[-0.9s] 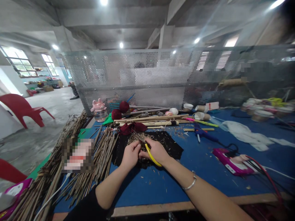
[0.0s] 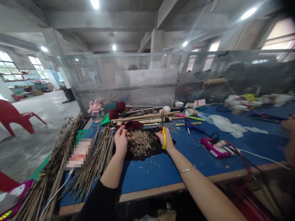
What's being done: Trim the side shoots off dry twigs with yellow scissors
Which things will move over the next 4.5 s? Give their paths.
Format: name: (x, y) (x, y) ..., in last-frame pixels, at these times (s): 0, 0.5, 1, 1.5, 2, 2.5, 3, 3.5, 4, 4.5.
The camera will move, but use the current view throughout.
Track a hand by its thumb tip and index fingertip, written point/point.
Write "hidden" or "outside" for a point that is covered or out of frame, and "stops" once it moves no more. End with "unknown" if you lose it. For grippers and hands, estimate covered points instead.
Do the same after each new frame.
yellow-handled scissors: (164, 130) (158, 131) (154, 135) (153, 134) (146, 138) (145, 139) (145, 139) (146, 141) (145, 140) (143, 137)
short dry twig: (124, 128) (133, 130) (133, 129) (134, 130) (137, 136) (138, 135) (139, 136) (140, 137) (139, 136) (136, 135)
left hand: (126, 128)/(125, 126) (133, 136)/(136, 128) (134, 133)/(134, 129) (136, 132)/(136, 130) (140, 134)/(141, 136) (140, 134)/(141, 137) (140, 135)/(143, 137) (142, 136)/(144, 141) (140, 136)/(142, 138) (138, 136)/(139, 138)
right hand: (157, 131)/(161, 131) (153, 131)/(155, 135) (148, 135)/(153, 139) (150, 135)/(154, 138) (142, 143)/(145, 137) (140, 146)/(143, 138) (140, 146)/(144, 137) (141, 148)/(146, 140) (141, 143)/(147, 142) (139, 144)/(145, 135)

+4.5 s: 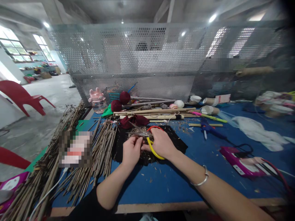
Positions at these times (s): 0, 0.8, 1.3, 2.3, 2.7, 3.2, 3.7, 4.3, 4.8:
left hand: (142, 138)/(144, 140) (142, 137)/(145, 140) (143, 138)/(145, 142) (144, 139)/(146, 143) (143, 139)/(146, 140) (143, 140)/(144, 146) (142, 139)/(144, 141) (142, 137)/(142, 137) (144, 138)/(147, 142)
right hand: (143, 146)/(150, 137) (145, 145)/(151, 142) (143, 148)/(148, 140) (144, 146)/(151, 142) (144, 148)/(149, 140) (143, 149)/(150, 142) (144, 146)/(151, 144) (143, 149)/(148, 138) (143, 150)/(148, 139)

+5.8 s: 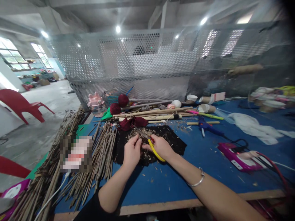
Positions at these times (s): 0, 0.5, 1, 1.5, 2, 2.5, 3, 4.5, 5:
left hand: (142, 139)/(141, 135) (143, 140)/(145, 139) (143, 140)/(145, 141) (145, 141)/(148, 143) (145, 141)/(147, 144) (144, 140)/(147, 140) (144, 140)/(148, 141) (143, 140)/(146, 143) (141, 140)/(145, 144)

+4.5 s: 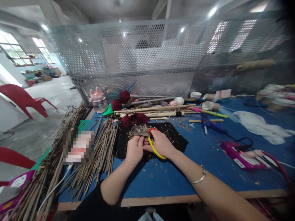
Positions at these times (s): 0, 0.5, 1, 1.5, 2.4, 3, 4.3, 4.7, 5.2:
yellow-handled scissors: (149, 139) (149, 139) (149, 138) (146, 133) (145, 133) (146, 134) stops
short dry twig: (142, 137) (141, 136) (141, 134) (136, 131) (138, 131) (135, 130) (139, 134) stops
left hand: (144, 136)/(147, 139) (142, 136)/(146, 140) (142, 136)/(144, 142) (136, 133)/(141, 133) (140, 132)/(141, 130) (136, 131)/(138, 127) (140, 135)/(143, 132) stops
right hand: (144, 146)/(149, 137) (143, 145)/(150, 138) (145, 143)/(151, 141) (141, 138)/(148, 137) (139, 138)/(145, 132) (140, 140)/(146, 132) (138, 142)/(147, 135) (139, 140)/(147, 136) (141, 139)/(147, 138)

